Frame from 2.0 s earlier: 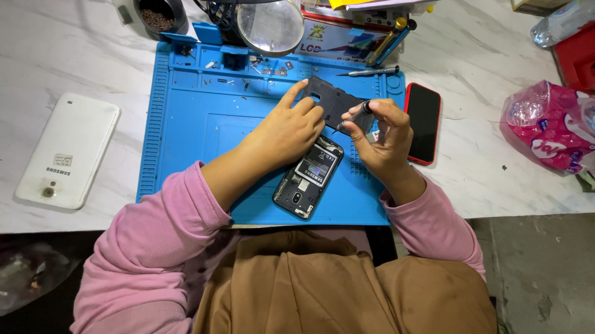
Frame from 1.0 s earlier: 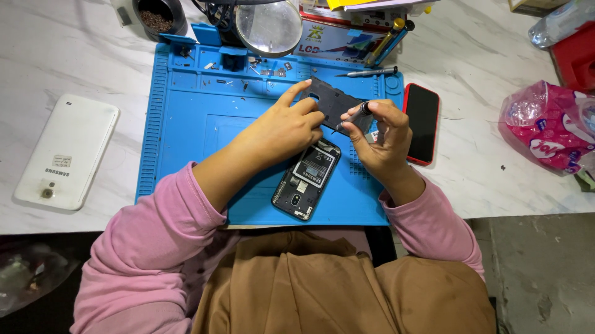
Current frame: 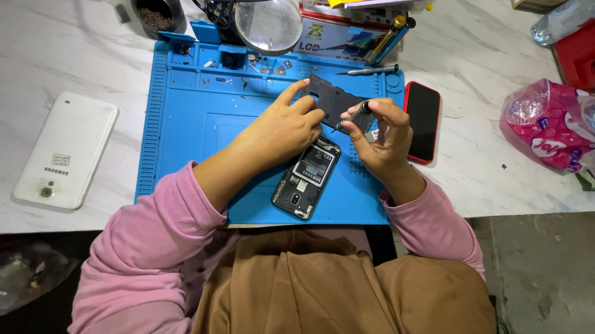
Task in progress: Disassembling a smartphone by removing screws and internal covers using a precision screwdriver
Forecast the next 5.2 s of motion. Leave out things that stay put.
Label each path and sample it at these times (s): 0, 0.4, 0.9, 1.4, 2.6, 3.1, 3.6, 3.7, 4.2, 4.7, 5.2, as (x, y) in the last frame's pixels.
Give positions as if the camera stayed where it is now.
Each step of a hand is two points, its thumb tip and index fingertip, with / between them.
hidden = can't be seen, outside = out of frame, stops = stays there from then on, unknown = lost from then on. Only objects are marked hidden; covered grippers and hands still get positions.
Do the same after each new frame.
gray precision screwdriver with black cap: (352, 116) (353, 117) (352, 117) (351, 118) (352, 117) (351, 118) (355, 115) (361, 111) (355, 112) (365, 115) (350, 109)
left hand: (316, 126)/(312, 126) (310, 116)/(306, 117) (310, 118)/(307, 120) (313, 119)/(309, 118) (311, 119)/(309, 116) (254, 124)/(251, 126) (294, 125)/(313, 114) (314, 157)/(351, 138) (340, 229)/(388, 219) (322, 221)/(368, 195) (302, 224)/(302, 197)
right hand: (347, 121)/(372, 102) (347, 122)/(372, 104) (346, 121)/(371, 103) (346, 123)/(372, 104) (346, 122)/(372, 104) (347, 124)/(374, 105) (346, 122)/(377, 102) (355, 122)/(384, 105) (350, 115)/(376, 110) (361, 112)/(371, 107) (346, 116)/(375, 98)

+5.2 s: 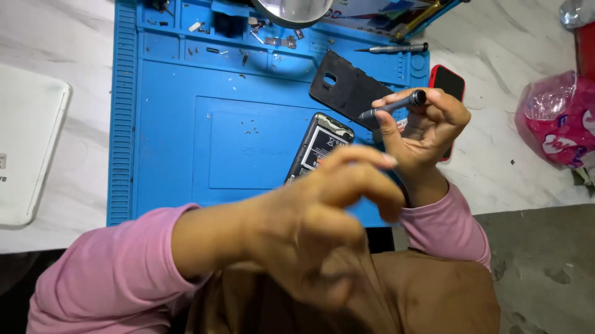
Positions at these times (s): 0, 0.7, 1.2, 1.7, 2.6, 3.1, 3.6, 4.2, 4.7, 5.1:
gray precision screwdriver with black cap: (390, 107) (378, 108) (372, 105) (369, 101) (370, 108) (376, 122) (372, 127) (382, 119) (378, 115) (347, 110)
opened black Samsung phone: (316, 158) (317, 163) (317, 162) (317, 163) (317, 165) (315, 170) (320, 167) stops
left hand: (356, 283)/(355, 246) (317, 119)/(316, 115) (314, 116)/(314, 115) (310, 114)/(311, 115) (340, 118)/(348, 111) (354, 122)/(343, 121) (371, 126)/(346, 120) (355, 105)/(350, 99) (333, 102)/(334, 103) (327, 82)/(338, 76)
right hand: (380, 112)/(431, 98) (370, 112)/(413, 100) (363, 109)/(406, 95) (360, 104)/(400, 87) (353, 116)/(383, 99) (366, 134)/(384, 122) (372, 137)/(379, 119) (385, 118)/(397, 100) (370, 115)/(398, 86) (341, 115)/(346, 78)

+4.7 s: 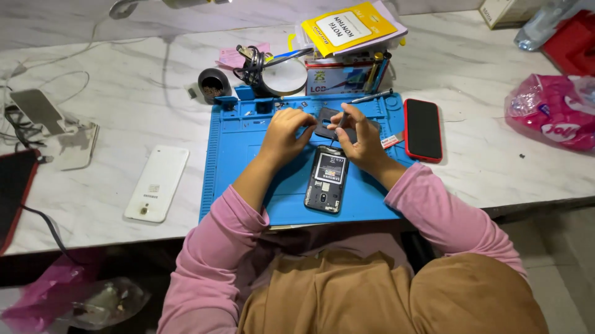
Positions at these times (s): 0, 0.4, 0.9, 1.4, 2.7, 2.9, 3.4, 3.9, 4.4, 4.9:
gray precision screwdriver with black cap: (340, 125) (316, 123) (327, 127) (330, 129) (334, 115) (333, 119) (329, 118) (331, 118) (330, 120) (338, 113)
left hand: (315, 126)/(313, 125) (313, 120)/(316, 113) (320, 142)/(322, 132) (324, 145)/(326, 134) (324, 144)/(323, 139) (325, 146)/(325, 141) (325, 145)/(323, 141) (325, 145)/(325, 139) (329, 142)/(328, 137) (328, 144)/(326, 141)
right hand: (338, 128)/(342, 105) (316, 129)/(307, 105) (324, 132)/(319, 115) (323, 135)/(320, 119) (330, 121)/(329, 103) (328, 125)/(330, 109) (328, 124)/(326, 108) (326, 124)/(326, 108) (325, 127)/(330, 109) (333, 120)/(341, 103)

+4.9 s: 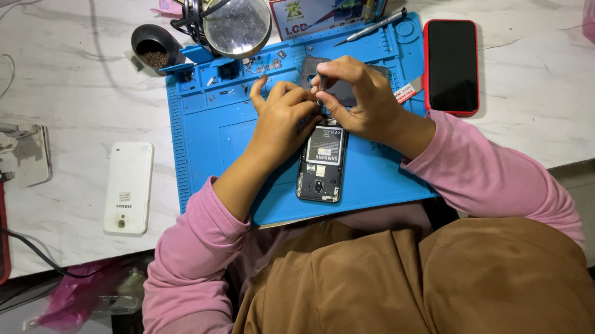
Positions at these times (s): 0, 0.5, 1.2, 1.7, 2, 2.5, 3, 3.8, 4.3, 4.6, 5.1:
gray precision screwdriver with black cap: (322, 83) (329, 76) (316, 88) (320, 85) (320, 85) (320, 86) (320, 86) (318, 85) (312, 95) (311, 96) (307, 98)
left hand: (319, 115)/(315, 113) (311, 103)/(315, 107) (297, 100)/(298, 111) (297, 100)/(302, 103) (298, 100)/(301, 105) (287, 96)/(296, 105) (298, 100)/(301, 109) (297, 100)/(300, 108) (293, 107)/(292, 110) (295, 103)/(294, 111) (290, 103)/(291, 113)
right hand: (317, 92)/(321, 70) (326, 81)/(332, 58) (310, 100)/(314, 77) (311, 96)/(318, 72) (311, 98)/(318, 74) (310, 98)/(317, 73) (311, 98)/(318, 74) (310, 95)/(316, 71) (307, 107)/(317, 86) (301, 103)/(309, 85) (299, 104)/(305, 87)

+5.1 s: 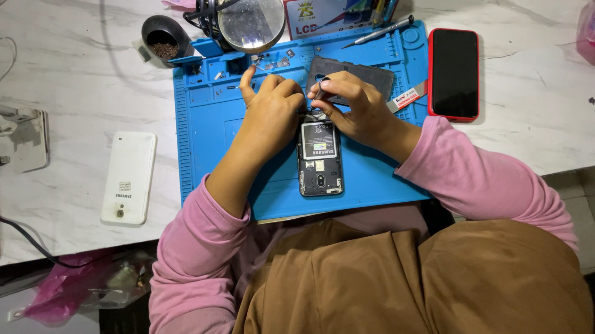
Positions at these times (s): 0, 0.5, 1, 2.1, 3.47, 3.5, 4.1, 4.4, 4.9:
gray precision screwdriver with black cap: (319, 95) (316, 96) (301, 112) (308, 97) (310, 98) (311, 95) (314, 91) (318, 88) (322, 84)
left hand: (298, 101)/(299, 111) (286, 98)/(289, 105) (294, 100)/(297, 106) (314, 107)/(314, 99) (306, 113)/(302, 109) (306, 113)/(301, 109) (306, 114)/(304, 106) (312, 102)/(304, 107) (300, 99)/(304, 105)
right hand: (311, 101)/(318, 83) (312, 105)/(318, 87) (306, 118)/(302, 112) (307, 102)/(308, 83) (308, 105)/(308, 81) (310, 104)/(310, 82) (308, 99)/(313, 74) (313, 98)/(320, 71) (319, 95)/(329, 73)

